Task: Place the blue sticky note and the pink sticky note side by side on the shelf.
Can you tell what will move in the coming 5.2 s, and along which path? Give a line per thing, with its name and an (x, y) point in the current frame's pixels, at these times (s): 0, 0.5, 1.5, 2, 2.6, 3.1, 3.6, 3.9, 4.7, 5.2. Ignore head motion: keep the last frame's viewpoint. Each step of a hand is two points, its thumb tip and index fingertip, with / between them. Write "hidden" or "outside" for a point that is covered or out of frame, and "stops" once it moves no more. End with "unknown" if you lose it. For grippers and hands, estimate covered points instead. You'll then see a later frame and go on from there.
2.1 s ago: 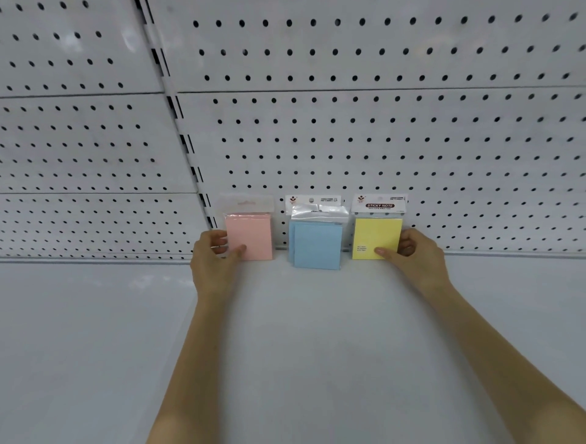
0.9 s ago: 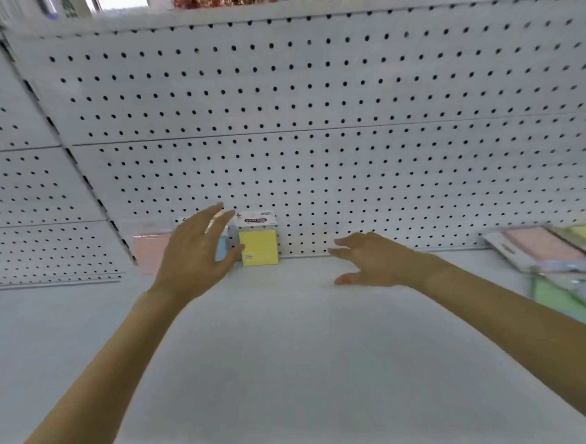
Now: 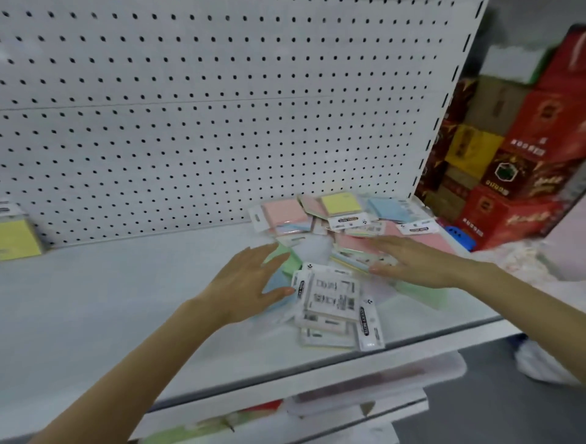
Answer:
blue sticky note pack with clear header: (277, 289) (264, 299) (116, 334) (84, 312) (4, 277) (29, 266) (19, 269) (27, 268) (6, 267) outside
bright pink sticky note pack: (355, 244) (347, 245) (210, 288) (171, 283) (67, 255) (81, 232) (22, 254) (15, 266) (66, 247) (59, 234)
left hand: (294, 289)/(288, 249) (260, 311)/(263, 274) (89, 351)/(90, 315) (72, 318)/(56, 273) outside outside (25, 263)/(0, 249) (35, 276)/(9, 244) outside outside
right hand: (369, 269)/(362, 238) (342, 257)/(343, 238) (207, 312)/(204, 281) (153, 304)/(169, 266) (79, 242)/(88, 245) (92, 229)/(100, 228) (36, 252)/(43, 243) (18, 261)/(27, 252) (80, 253)/(77, 226) (68, 237)/(70, 210)

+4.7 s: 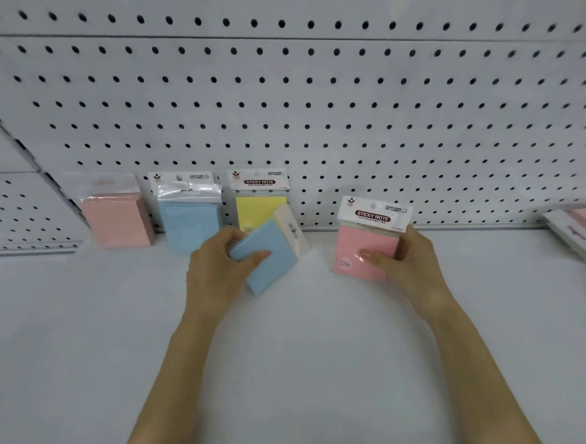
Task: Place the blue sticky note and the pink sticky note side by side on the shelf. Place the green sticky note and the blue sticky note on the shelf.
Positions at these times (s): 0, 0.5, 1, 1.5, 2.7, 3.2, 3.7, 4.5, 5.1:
blue sticky note pack with clear header: (266, 255) (242, 239) (243, 240) (205, 254) (181, 240) (189, 231) stops
bright pink sticky note pack: (366, 249) (332, 224) (327, 217) stops
left hand: (271, 249)/(250, 246) (237, 234)/(224, 239) (240, 236)/(225, 239) (193, 257)/(182, 259) (158, 253)/(153, 239) (170, 245)/(163, 232) (181, 261)/(169, 245) (575, 293)/(512, 233) outside
right hand: (362, 253)/(372, 220) (331, 226)/(338, 191) (326, 220)/(339, 207) (328, 216)/(342, 209) (205, 249)/(207, 250) (210, 238)/(218, 241) (231, 248)/(236, 227) outside outside

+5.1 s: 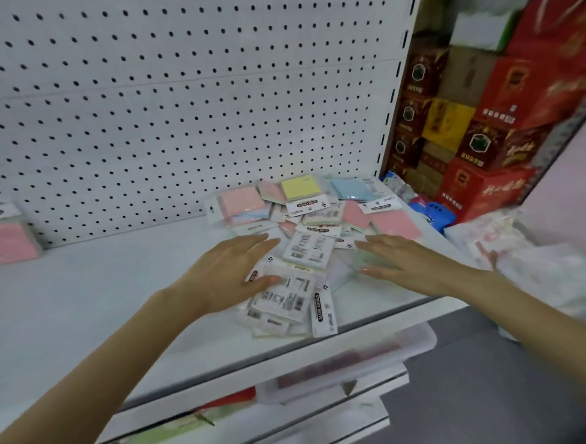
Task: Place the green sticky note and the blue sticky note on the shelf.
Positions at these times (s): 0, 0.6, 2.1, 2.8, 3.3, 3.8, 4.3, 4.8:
green sticky note pack: hidden (381, 273) (248, 265) outside outside (26, 253) (42, 236) (60, 232)
blue sticky note pack with printed header: (286, 292) (283, 313) (200, 282) outside outside outside outside outside
left hand: (280, 278)/(277, 235) (281, 341)/(274, 290) (173, 279)/(179, 290) outside outside outside outside outside
right hand: (364, 271)/(352, 242) (390, 309)/(370, 274) (255, 264)/(245, 245) outside outside (52, 248)/(51, 235) (68, 239)/(56, 213) (78, 228)/(83, 220)

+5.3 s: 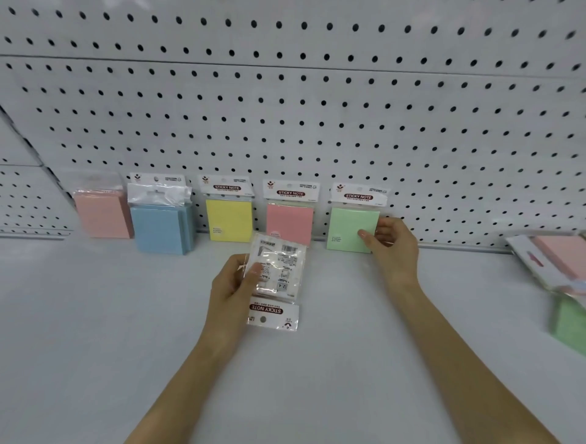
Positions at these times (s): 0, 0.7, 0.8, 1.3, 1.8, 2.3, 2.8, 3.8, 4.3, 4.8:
blue sticky note pack with printed header: (276, 270) (296, 281) (295, 280) (293, 279) (291, 276) (234, 268) (150, 261) (153, 231) (164, 232) (164, 232)
left hand: (257, 265)/(263, 263) (278, 273)/(284, 270) (271, 275)/(282, 269) (285, 275)/(284, 261) (292, 282)/(283, 251) (222, 275)/(210, 244) (131, 273)/(115, 241) (140, 240)/(123, 222) (172, 250)/(168, 212) (506, 310)/(451, 252)
right hand: (361, 231)/(372, 222) (335, 259)/(308, 272) (331, 260)/(302, 272) (316, 273)/(309, 270) (308, 289)/(306, 276) (241, 288)/(262, 245) (162, 249)/(183, 228) (165, 230)/(184, 206) (261, 268)/(255, 231) outside

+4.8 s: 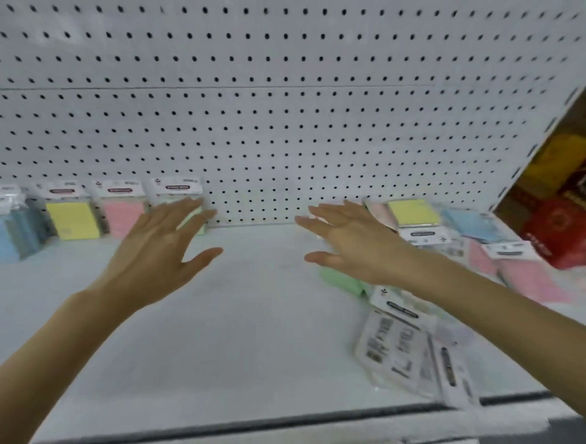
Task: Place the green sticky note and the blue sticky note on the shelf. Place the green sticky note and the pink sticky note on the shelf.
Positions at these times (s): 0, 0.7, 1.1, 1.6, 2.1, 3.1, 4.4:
bright pink sticky note pack: (531, 278) (531, 278) (530, 279) (582, 315) outside outside outside
green sticky note pack: (392, 343) (423, 352) (428, 354) (535, 376) outside outside outside
left hand: (217, 249)/(207, 217) (439, 339)/(390, 296) (447, 339)/(395, 303) (584, 388)/(464, 326) outside/(522, 304) outside/(581, 350) outside
right hand: (304, 252)/(296, 210) (562, 306)/(538, 275) (541, 303)/(516, 269) outside/(546, 305) outside outside outside

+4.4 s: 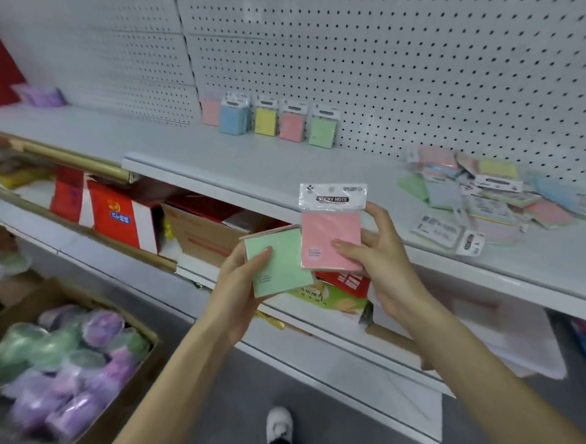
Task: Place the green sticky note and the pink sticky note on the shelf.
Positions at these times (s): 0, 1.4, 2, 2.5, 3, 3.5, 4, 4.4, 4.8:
bright pink sticky note pack: (331, 237) (274, 129) (291, 124) stops
green sticky note pack: (277, 262) (221, 127) (227, 124) (228, 126) (238, 127) (278, 136) (319, 129) (323, 128) (328, 131)
left hand: (270, 249)/(278, 236) (223, 129)/(224, 117) (227, 126)/(233, 118) (231, 129)/(232, 115) (239, 127)/(242, 117) (273, 133)/(277, 123) (288, 144)/(292, 133) stops
right hand: (333, 244)/(352, 203) (276, 136)/(285, 128) (293, 129)/(307, 121) (291, 131)/(310, 121) (272, 133)/(270, 133) (286, 152)/(291, 137) (327, 142)/(336, 121) (331, 142)/(346, 119) (330, 139)/(343, 137)

